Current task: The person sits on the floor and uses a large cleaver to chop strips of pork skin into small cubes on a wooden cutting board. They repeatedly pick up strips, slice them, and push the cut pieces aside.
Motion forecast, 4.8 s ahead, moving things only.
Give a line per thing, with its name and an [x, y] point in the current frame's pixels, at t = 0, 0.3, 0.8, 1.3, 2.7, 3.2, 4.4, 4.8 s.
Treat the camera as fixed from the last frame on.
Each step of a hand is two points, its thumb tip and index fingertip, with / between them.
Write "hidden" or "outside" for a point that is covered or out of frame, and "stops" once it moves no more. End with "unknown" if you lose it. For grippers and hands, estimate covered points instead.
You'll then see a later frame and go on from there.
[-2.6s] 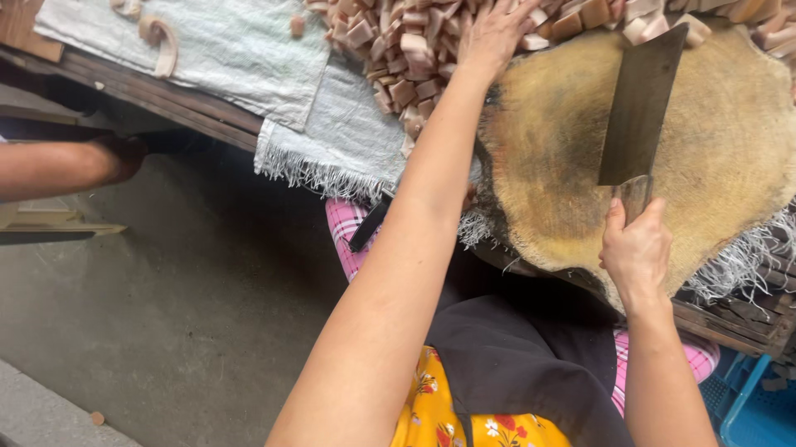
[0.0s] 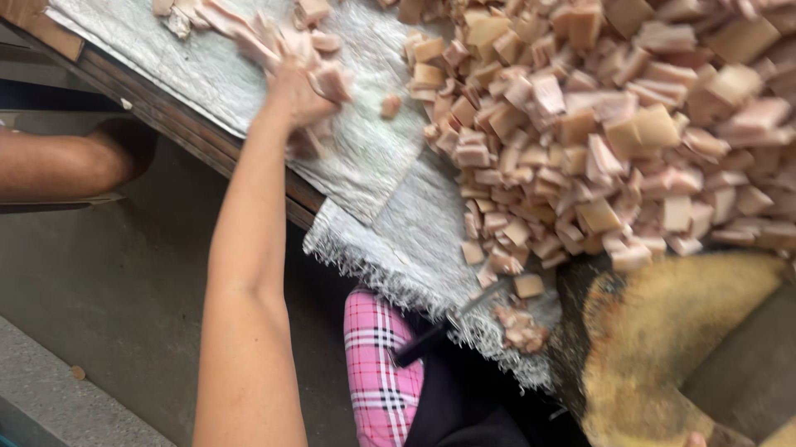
large cleaver: [752, 379] [740, 317] [774, 361] [785, 372] [739, 389] outside [772, 422] outside
bunch of pork skin strips: [298, 75] [401, 187] [474, 259] [534, 345] stops
long pork skin strip: hidden hidden hidden [739, 390] [625, 376] [636, 370] [649, 381] [661, 382]
wide pork skin strip: hidden hidden [488, 259] [560, 341] stops
left hand: [341, 109]/[302, 52] [431, 225]/[425, 174] [447, 246]/[447, 209] [636, 411]/[679, 421] [588, 378]/[578, 355] [601, 373]/[592, 352] [629, 386]/[628, 363] [641, 382]/[627, 364]
right hand: [667, 398]/[678, 418] [696, 414]/[710, 433] outside outside outside outside outside outside

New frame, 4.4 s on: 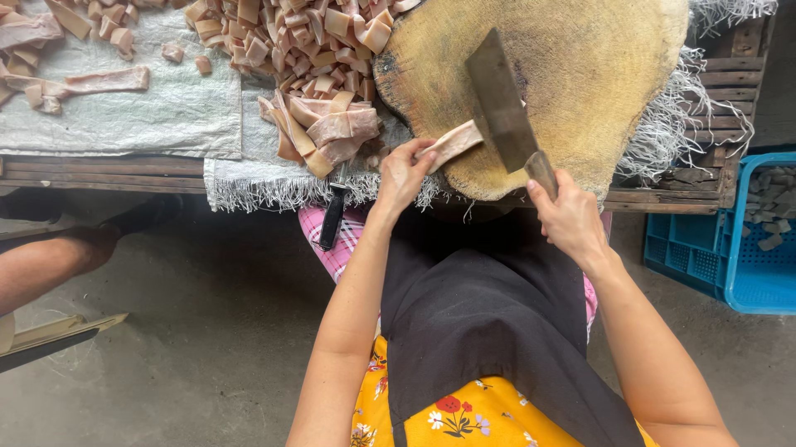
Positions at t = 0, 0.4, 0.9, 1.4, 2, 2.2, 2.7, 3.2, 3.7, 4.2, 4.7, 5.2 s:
large cleaver: [501, 106] [509, 76] [509, 102] [489, 121] [477, 116] [476, 116] [461, 135] [564, 111] [563, 107] [580, 69] [544, 112] [515, 115]
long pork skin strip: [450, 144] [462, 142] [475, 153] [471, 156] [475, 159] [474, 158] hidden hidden hidden hidden hidden hidden
wide pork skin strip: [345, 124] [345, 124] [345, 124] [345, 124] [345, 124] [345, 124] [345, 124] [351, 121] [452, 106] [482, 146] [483, 158] [474, 164]
left hand: [434, 152]/[432, 140] [445, 148]/[436, 143] [462, 155]/[458, 147] [460, 157]/[453, 152] [465, 154]/[459, 143] [472, 158]/[467, 146] [326, 135]/[303, 117] [332, 140]/[323, 115] [429, 113]/[438, 115] [437, 152]/[434, 146] [440, 162]/[438, 155] [436, 164]/[435, 159]
right hand: [531, 182]/[541, 183] [519, 171]/[536, 163] [533, 184]/[548, 181] [519, 195]/[538, 190] [507, 203]/[530, 194] [507, 192]/[526, 187] [498, 216]/[516, 198] [571, 195]/[593, 199] [569, 191]/[586, 196] [584, 172]/[603, 164] [565, 187]/[568, 195] [536, 197]/[556, 186]

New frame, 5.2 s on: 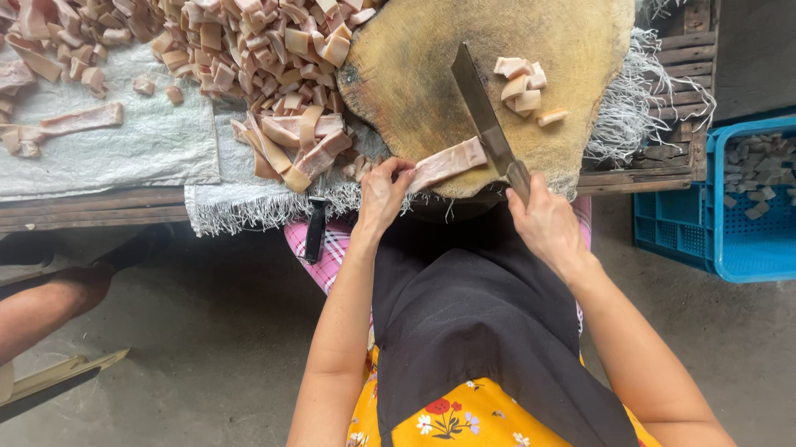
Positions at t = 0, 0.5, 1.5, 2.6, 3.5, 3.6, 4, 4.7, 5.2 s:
large cleaver: [481, 112] [494, 72] [490, 121] [477, 111] [471, 89] [437, 103] [486, 104] [475, 128] [516, 107]
pink pork skin strip: [323, 154] [323, 154] [323, 154] [323, 154] [323, 154] [323, 154] [323, 154] [323, 154] [373, 118]
left hand: [411, 167]/[409, 162] [424, 165]/[421, 159] [426, 162]/[427, 154] [431, 163]/[422, 153] [420, 161]/[416, 153] [414, 161]/[408, 152] [446, 171]/[440, 165] [313, 173]/[303, 150] [371, 119]/[373, 118]
right hand: [511, 190]/[530, 177] [515, 178]/[533, 167] [522, 197]/[530, 201] [506, 187]/[524, 179] [501, 203]/[519, 184] [484, 213]/[500, 195] [512, 194]/[517, 193] [511, 204]/[527, 196] [529, 188]/[543, 189]

